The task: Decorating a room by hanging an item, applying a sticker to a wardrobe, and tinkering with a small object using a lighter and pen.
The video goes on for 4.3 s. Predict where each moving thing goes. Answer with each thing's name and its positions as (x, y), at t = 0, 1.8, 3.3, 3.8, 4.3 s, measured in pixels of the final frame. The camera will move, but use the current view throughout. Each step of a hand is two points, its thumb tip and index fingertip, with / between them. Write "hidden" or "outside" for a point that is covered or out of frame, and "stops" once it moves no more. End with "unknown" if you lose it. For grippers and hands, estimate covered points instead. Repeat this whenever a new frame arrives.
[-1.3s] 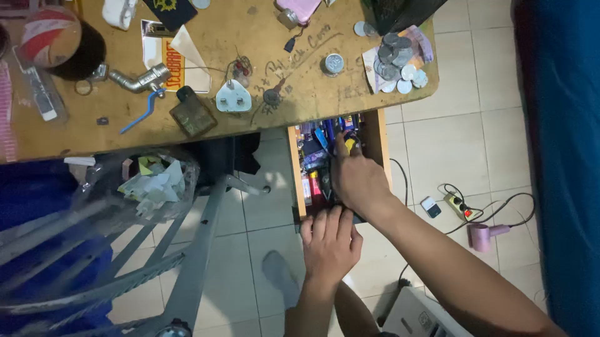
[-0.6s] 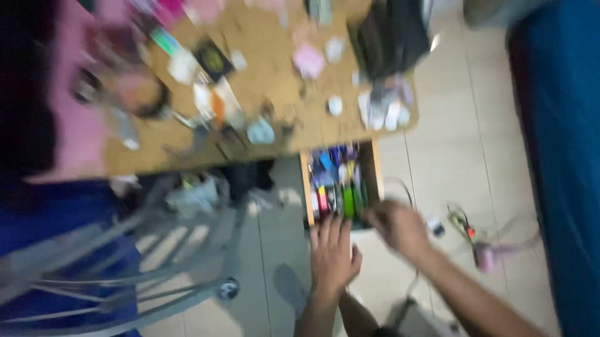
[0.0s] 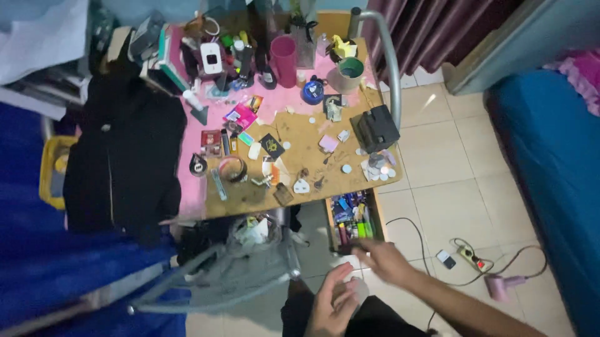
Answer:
small pink keychain case: (328, 143) (272, 142) hidden hidden hidden
left hand: (352, 296)/(346, 265) (259, 126)/(263, 112) unknown

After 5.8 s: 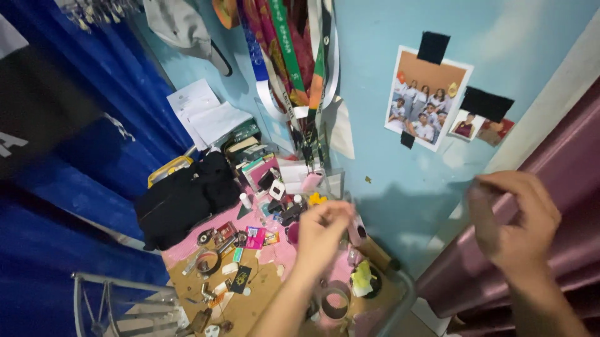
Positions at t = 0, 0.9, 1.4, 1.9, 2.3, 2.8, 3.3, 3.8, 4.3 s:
small pink keychain case: (356, 227) outside outside outside hidden hidden hidden hidden hidden
left hand: (347, 216)/(351, 210) outside outside outside (343, 201)/(324, 164) outside outside outside (198, 287)/(206, 279)

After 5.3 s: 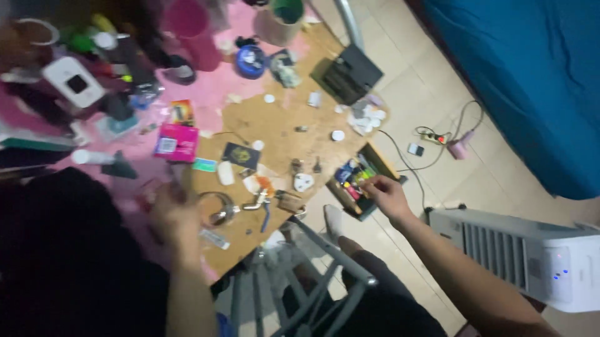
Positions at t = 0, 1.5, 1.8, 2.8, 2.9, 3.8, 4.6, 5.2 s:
slim grey stick-shaped device: (174, 178) (344, 243) (344, 238) hidden hidden hidden hidden hidden
left hand: (193, 190)/(182, 193) (353, 253)/(342, 247) (355, 253)/(333, 227) (358, 246)/(348, 240) (357, 244)/(346, 238) (356, 245)/(346, 238) stops
right hand: (360, 185)/(360, 187) (355, 227)/(349, 225) (357, 264)/(353, 258) (340, 185)/(337, 181) (342, 194)/(341, 190) (351, 190)/(353, 183) (352, 167)/(350, 165) (347, 171)/(352, 147)

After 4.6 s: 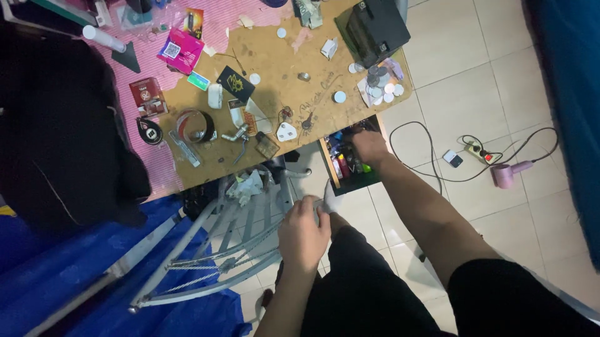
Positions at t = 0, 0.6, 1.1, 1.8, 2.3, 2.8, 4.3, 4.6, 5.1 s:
right hand: (358, 146)/(357, 143) (349, 146)/(362, 123) (350, 130)/(354, 124) (354, 112)/(351, 108) (364, 134)/(363, 135) (375, 138)/(375, 133) (358, 114)/(362, 115) (375, 134)/(371, 138) (340, 113)/(335, 110)

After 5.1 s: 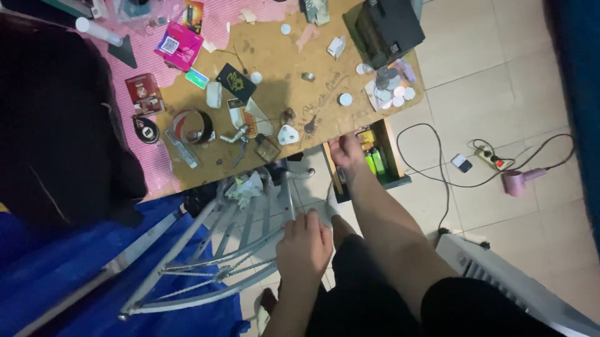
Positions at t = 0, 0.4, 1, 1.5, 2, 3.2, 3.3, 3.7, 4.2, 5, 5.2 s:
white plug adapter: (289, 135) (289, 135) (289, 135) (272, 150) (312, 170) hidden hidden hidden hidden hidden hidden
black-headed key: (310, 126) (310, 126) (310, 126) (310, 126) (310, 126) (293, 139) (294, 140) hidden hidden hidden hidden
small reddish wired component: (288, 115) (288, 115) (288, 115) (288, 115) (288, 115) (288, 115) (288, 115) (288, 115) (282, 131) (363, 159) (355, 155)
left hand: (319, 226)/(313, 219) (323, 225)/(313, 217) (326, 226)/(324, 220) (258, 165)/(258, 151) (256, 152)/(254, 137) (228, 195)/(232, 184) (233, 188)/(236, 179) (222, 212)/(227, 206) (215, 233)/(220, 221) (245, 241)/(239, 228) (242, 246)/(237, 235)
right hand: (343, 123)/(339, 119) (340, 133)/(340, 136) (296, 162)/(303, 154) (285, 162)/(290, 140) (314, 186)/(321, 172) (293, 139)/(309, 135) (294, 140)/(307, 137) (247, 209)/(251, 196) (285, 144)/(278, 126) (360, 160)/(367, 163) (354, 154)/(356, 157)

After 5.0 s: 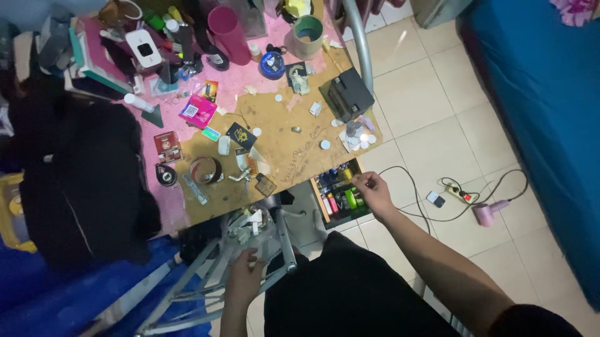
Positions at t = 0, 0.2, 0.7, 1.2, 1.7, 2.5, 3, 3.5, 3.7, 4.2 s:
black sticker with yellow logo: (241, 136) (241, 136) (241, 136) (241, 136) (240, 147) (272, 201) (330, 184) hidden hidden hidden
white sticker with orange lettering: (249, 163) (249, 163) (249, 163) (249, 163) (249, 163) (249, 163) (249, 163) (256, 170) (258, 173) (294, 162)
left hand: (261, 259)/(255, 248) (259, 263)/(254, 255) (240, 259)/(232, 247) (201, 216)/(191, 215) (201, 218)/(192, 219) (259, 201)/(263, 205) (268, 230)/(269, 224) (256, 168)/(259, 152) (252, 163)/(257, 154) (280, 170)/(276, 169)
right hand: (354, 180)/(360, 183) (349, 177)/(352, 179) (316, 186)/(315, 189) (244, 165)/(253, 152) (254, 158)/(259, 148) (290, 208)/(290, 206) (339, 183)/(336, 184) (346, 194)/(339, 201) (338, 211)/(336, 215) (317, 195)/(314, 187)

